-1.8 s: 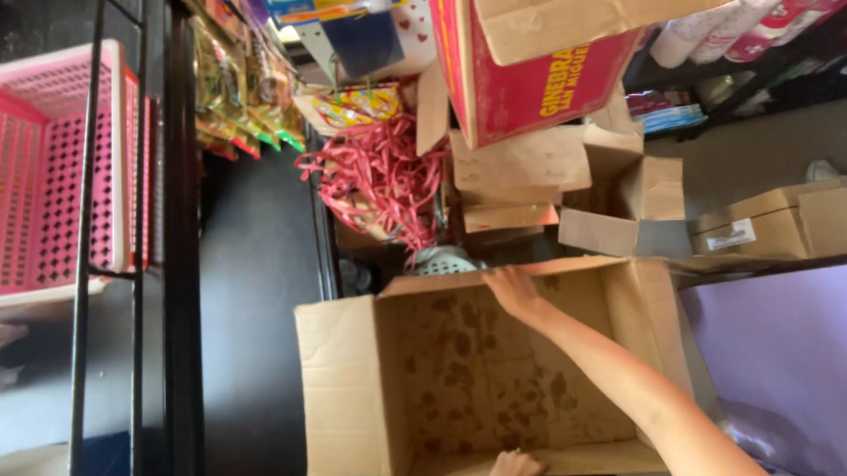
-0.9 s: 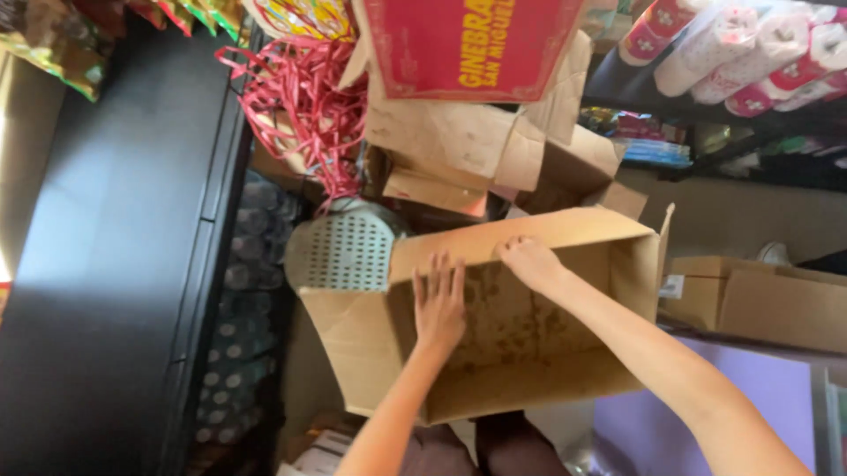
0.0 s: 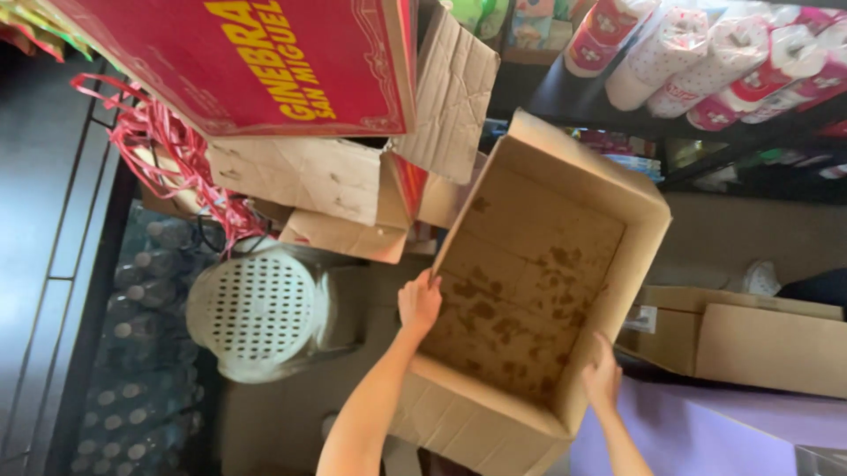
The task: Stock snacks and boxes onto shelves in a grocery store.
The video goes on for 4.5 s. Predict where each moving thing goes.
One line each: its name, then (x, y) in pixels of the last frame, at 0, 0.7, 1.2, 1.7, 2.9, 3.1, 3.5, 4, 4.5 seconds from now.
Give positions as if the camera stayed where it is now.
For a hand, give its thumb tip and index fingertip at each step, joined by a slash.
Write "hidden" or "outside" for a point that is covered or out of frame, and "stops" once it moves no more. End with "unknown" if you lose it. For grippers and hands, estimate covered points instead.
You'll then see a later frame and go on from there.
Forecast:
empty stained brown cardboard box: (529, 291) (526, 265) (488, 218) (451, 257) stops
left hand: (437, 278)/(431, 271) (451, 328)/(439, 303) (436, 259)/(428, 236) (372, 356)/(369, 372) outside outside outside outside outside
right hand: (590, 360)/(601, 325) (618, 290)/(606, 276) (554, 225)/(549, 204) (415, 326)/(413, 317) outside outside outside outside outside

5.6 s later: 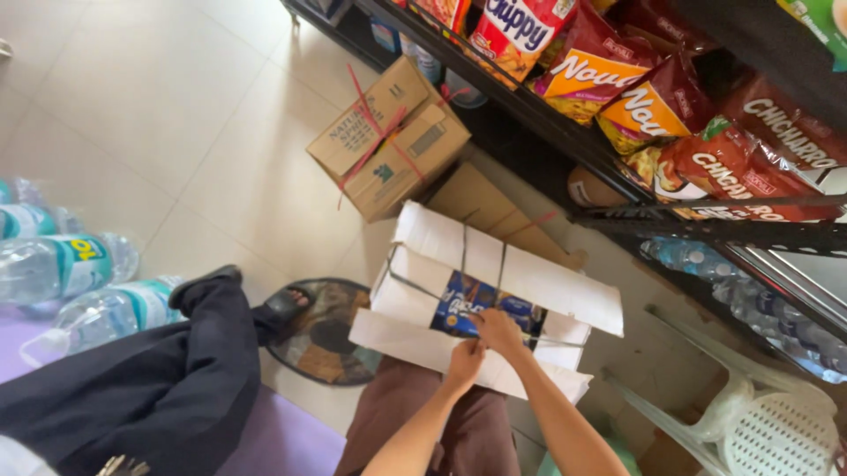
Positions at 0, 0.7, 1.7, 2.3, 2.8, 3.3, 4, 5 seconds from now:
white cardboard box of snacks: (487, 307) (457, 316) (454, 325) (488, 382) outside outside outside outside
black tying string: (479, 324) (468, 303) (461, 326) (493, 392) outside outside outside outside
left hand: (482, 339)/(479, 345) (468, 304)/(471, 313) (459, 326)/(464, 333) (488, 384)/(488, 393) outside outside outside outside
right hand: (472, 313)/(478, 323) (488, 309)/(487, 301) (468, 345)/(463, 349) (492, 421)/(488, 415) outside outside outside outside

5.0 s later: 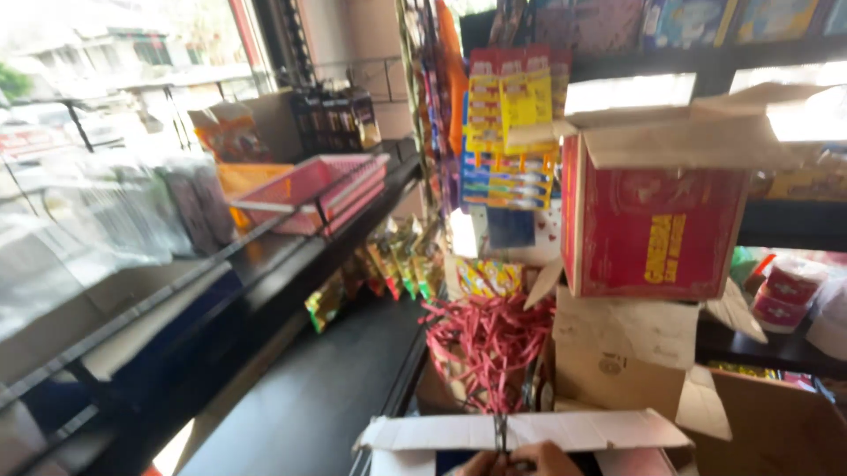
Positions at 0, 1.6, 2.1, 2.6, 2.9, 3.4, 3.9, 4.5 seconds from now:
white cardboard box of snacks: (516, 450) outside outside outside outside outside outside outside
black tying string: (502, 450) (515, 460) (506, 439) (504, 413) (499, 408) (503, 451) (503, 444) (496, 425)
right hand: outside/(510, 469) (522, 445)/(517, 437) (515, 430)/(509, 416) (522, 406)/(513, 392) (519, 402)/(510, 389) (526, 460)/(502, 416) (525, 439)/(517, 427) (512, 427)/(502, 417)

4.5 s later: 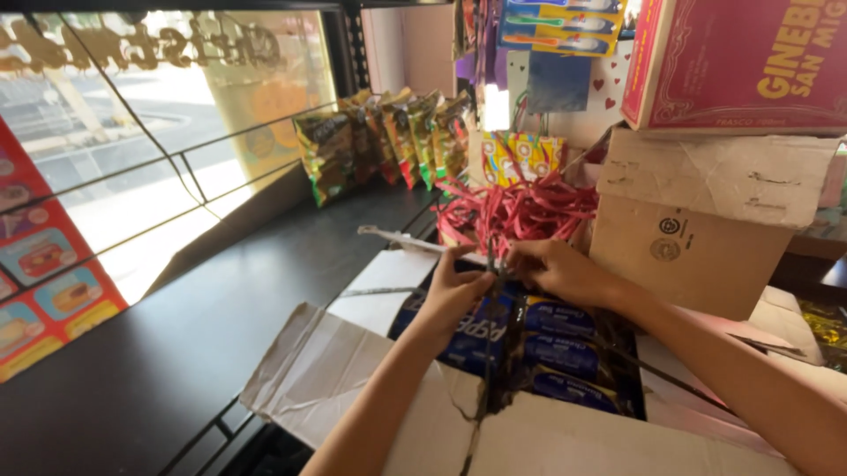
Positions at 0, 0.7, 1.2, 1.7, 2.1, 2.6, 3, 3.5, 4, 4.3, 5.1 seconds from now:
black tying string: (498, 271) (500, 278) (496, 281) (519, 271) (523, 272) (513, 273) (513, 277) (509, 283) (510, 271) (502, 277) (511, 289)
left hand: (491, 274)/(487, 257) (470, 247)/(471, 242) (501, 256)/(499, 226) (506, 268)/(494, 292) (507, 281)/(511, 270) (504, 287)/(508, 264) (499, 289)/(503, 264) (495, 258)/(504, 267) (491, 266)/(496, 256) (473, 260)/(473, 243) (382, 223)/(396, 205)
right hand: (519, 276)/(508, 263) (573, 238)/(570, 224) (499, 291)/(491, 284) (543, 238)/(544, 253) (604, 200)/(597, 216) (615, 195)/(693, 158) (561, 271)/(569, 274) (529, 294)/(534, 283) (543, 250)/(547, 252) (563, 232)/(573, 245) (529, 262)/(514, 258)

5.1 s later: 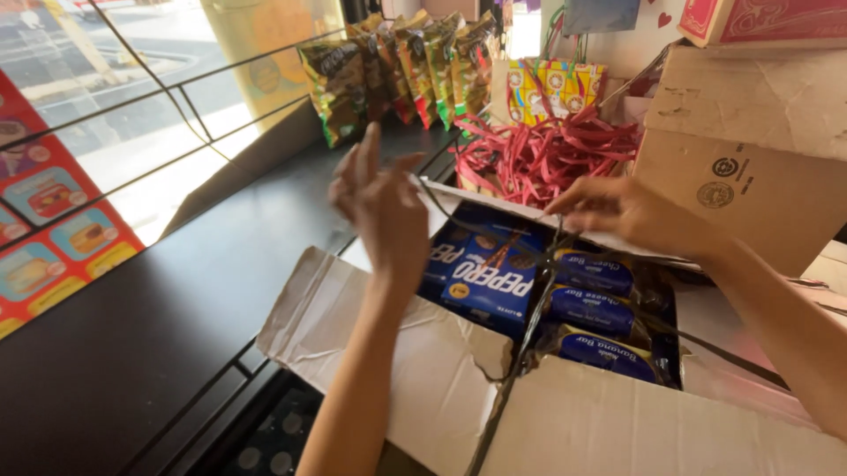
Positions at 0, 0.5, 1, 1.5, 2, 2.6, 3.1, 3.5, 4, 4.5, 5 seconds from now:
white cardboard box of snacks: (536, 311) (536, 311) (536, 311) (536, 311) (536, 311) (536, 311) (536, 311) (536, 311) (536, 311) (536, 311) (588, 331)
black tying string: (552, 251) (568, 248) (520, 320) (526, 295) (561, 267) (568, 255) (654, 209) (669, 221) (840, 268) outside outside
left hand: (400, 176)/(416, 153) (376, 173)/(381, 174) (308, 196)/(319, 201) (176, 289)/(141, 259) (282, 207)/(289, 190) (505, 277)/(508, 267) (590, 275)/(595, 289) (641, 222)/(648, 231) outside outside (720, 404)/(693, 368)
right hand: (573, 218)/(553, 214) (578, 244)/(570, 232) (459, 268)/(437, 244) (458, 197)/(455, 201) (492, 222)/(496, 215) (586, 249)/(557, 249) (661, 193)/(644, 188) (672, 208)/(648, 195) outside/(816, 236) outside (789, 240)/(777, 225)

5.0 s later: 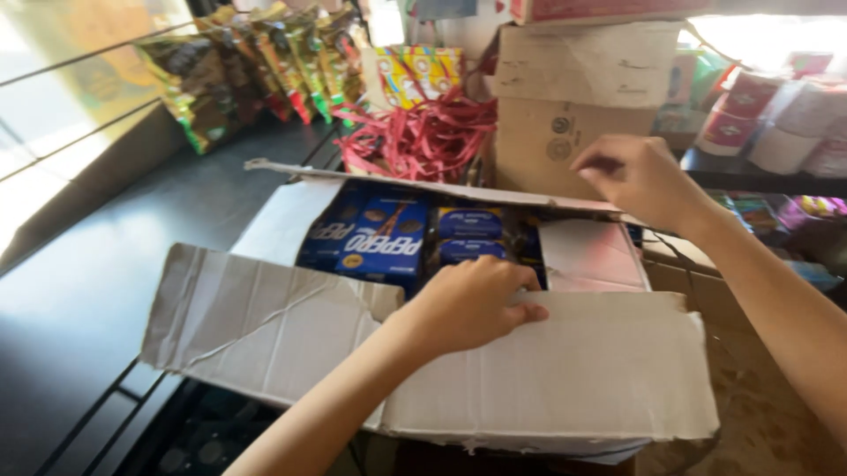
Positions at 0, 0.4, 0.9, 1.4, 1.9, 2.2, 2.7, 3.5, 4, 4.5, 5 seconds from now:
white cardboard box of snacks: (430, 278) (432, 303) (428, 292) (428, 324) (428, 319) (416, 320) (403, 339) stops
pair of blue Pepero boxes: (368, 235) (368, 235) (368, 235) (368, 235) (368, 235) (368, 235) (350, 256) (332, 171) (322, 165) (316, 236) (328, 196)
left hand: (544, 317)/(528, 295) (531, 437)/(548, 418) outside/(553, 455) outside/(351, 458) (298, 311)/(288, 281) (227, 260)/(206, 222) (347, 284)/(312, 215) (273, 156)/(246, 117) (273, 162)/(296, 121) (325, 209)/(285, 167) (335, 202)/(251, 144)
right hand: (587, 177)/(580, 167) (479, 233)/(451, 194) (474, 169)/(454, 123) (451, 166)/(440, 144) (431, 183)/(432, 166) (403, 200)/(400, 182) (377, 279)/(338, 215) (391, 135)/(377, 138) (384, 151)/(367, 145) (361, 237)/(345, 210) (355, 252)/(364, 169)

